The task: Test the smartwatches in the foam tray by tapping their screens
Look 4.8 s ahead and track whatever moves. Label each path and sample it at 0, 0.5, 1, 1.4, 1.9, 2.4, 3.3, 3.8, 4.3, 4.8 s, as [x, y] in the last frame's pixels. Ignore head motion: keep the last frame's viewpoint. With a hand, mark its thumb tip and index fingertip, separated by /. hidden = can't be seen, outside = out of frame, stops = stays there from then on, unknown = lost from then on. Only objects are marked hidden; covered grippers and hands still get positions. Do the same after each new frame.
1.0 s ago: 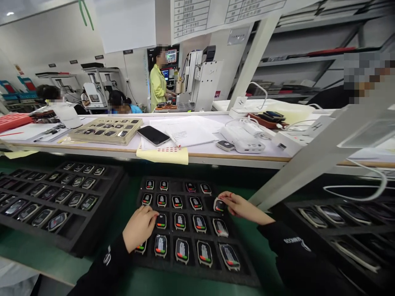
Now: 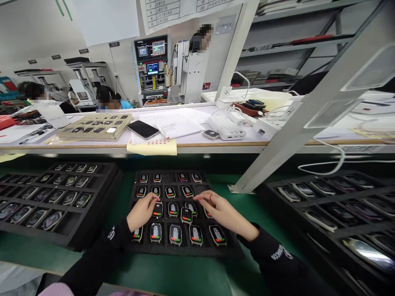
smartwatch with red and green screen buttons: [158, 209] [163, 218] stops
left hand: [156, 198]/[159, 201] [152, 204]/[158, 204] [159, 223]/[161, 202] [163, 222]/[166, 203] [161, 215]/[163, 201] [149, 187]/[152, 181] [149, 148]/[147, 156] [149, 149]/[148, 154] [156, 148]/[153, 153] [157, 150]/[154, 156]
right hand: [200, 198]/[194, 200] [223, 201]/[217, 199] [223, 205]/[220, 199] [200, 215]/[199, 194] [190, 217]/[182, 196] [185, 163]/[176, 154] [148, 143]/[151, 145] [150, 139]/[152, 142] [169, 211]/[171, 217] [165, 199]/[169, 205]

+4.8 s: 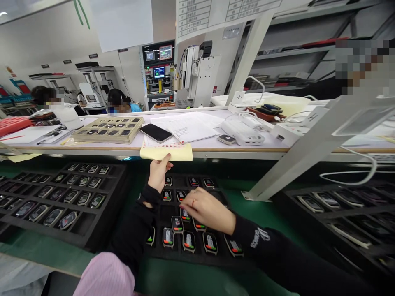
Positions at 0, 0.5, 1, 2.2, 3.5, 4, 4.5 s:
white stylus pen: [177, 136] [177, 136] [177, 136] [177, 136] [249, 218] [233, 220] [203, 225]
left hand: [172, 153]/[169, 159] [174, 155]/[170, 156] [173, 155]/[170, 159] [169, 206]/[175, 205] [178, 228]/[180, 215] [181, 232]/[181, 217] [179, 233]/[179, 219]
right hand: [181, 204]/[184, 210] [176, 150]/[175, 150] [172, 145]/[174, 148] [209, 185]/[208, 193] [248, 210]/[227, 211] [211, 208]/[206, 211] [177, 211]/[180, 213]

